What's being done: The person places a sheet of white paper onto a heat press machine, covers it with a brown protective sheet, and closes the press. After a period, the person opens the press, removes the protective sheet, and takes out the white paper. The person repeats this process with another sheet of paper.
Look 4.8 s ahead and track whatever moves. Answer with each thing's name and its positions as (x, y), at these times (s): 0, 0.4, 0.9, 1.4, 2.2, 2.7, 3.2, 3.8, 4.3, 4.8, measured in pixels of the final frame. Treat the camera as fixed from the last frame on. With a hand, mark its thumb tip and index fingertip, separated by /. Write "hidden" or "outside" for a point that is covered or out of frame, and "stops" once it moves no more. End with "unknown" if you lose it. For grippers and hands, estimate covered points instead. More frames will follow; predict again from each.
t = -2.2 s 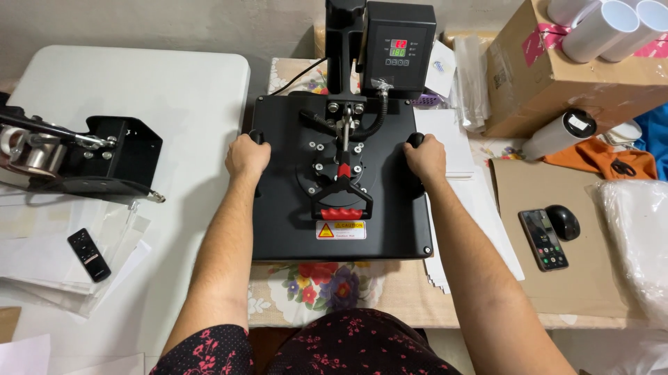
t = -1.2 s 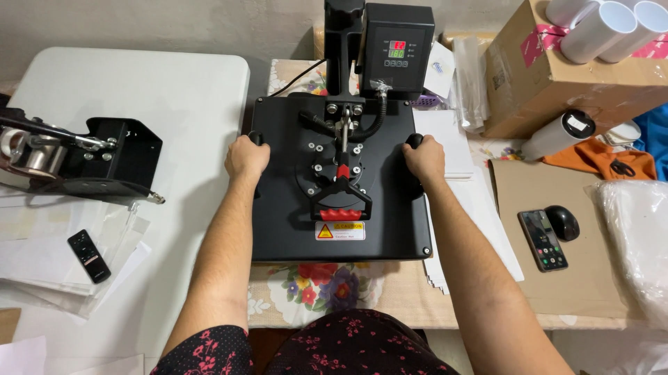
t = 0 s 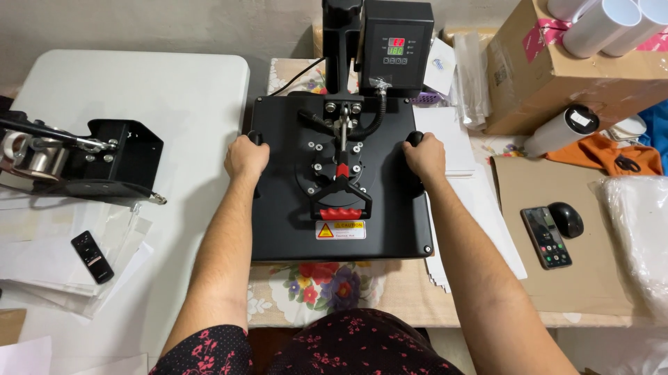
left hand: (259, 147)/(252, 147) (258, 147)/(253, 148) (259, 147)/(253, 149) (259, 147)/(253, 149) (260, 147)/(252, 148) (259, 148)/(253, 148) (260, 147)/(253, 148) (265, 147)/(259, 149) (257, 150)/(239, 151) (252, 153)/(235, 154)
right hand: (410, 142)/(420, 145) (409, 142)/(420, 145) (409, 142)/(419, 146) (409, 142)/(419, 146) (409, 142)/(419, 146) (409, 143)/(419, 146) (410, 143)/(421, 145) (410, 144)/(425, 142) (324, 219)/(325, 207) (308, 222)/(323, 216)

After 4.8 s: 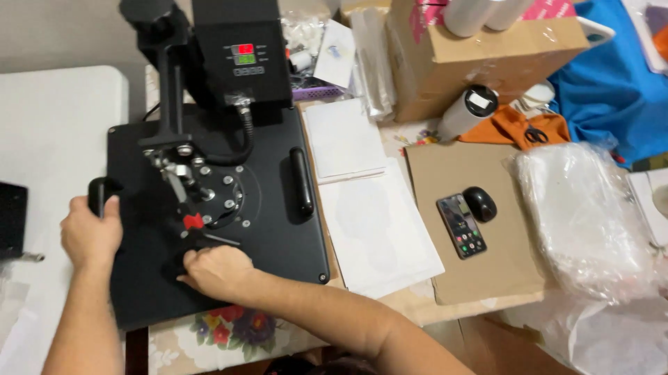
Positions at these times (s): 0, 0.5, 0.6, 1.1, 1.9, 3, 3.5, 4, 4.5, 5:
black swing-away heat press: (211, 205) (208, 201) (208, 203) (204, 204) (197, 210) (135, 223) (146, 218) (200, 206) (188, 211) (71, 184)
left hand: (110, 201)/(89, 206) (111, 203)/(86, 178) (111, 203)/(84, 177) (106, 203)/(83, 179) (96, 203)/(76, 182) (94, 207)/(73, 181) (87, 204)/(61, 178) (89, 202)/(66, 179) (80, 191)/(61, 169) outside
right hand: (176, 280)/(198, 266) (187, 281)/(209, 265) (188, 280)/(213, 264) (196, 275)/(223, 262) (193, 281)/(212, 265) outside/(109, 345) outside/(24, 3) unknown

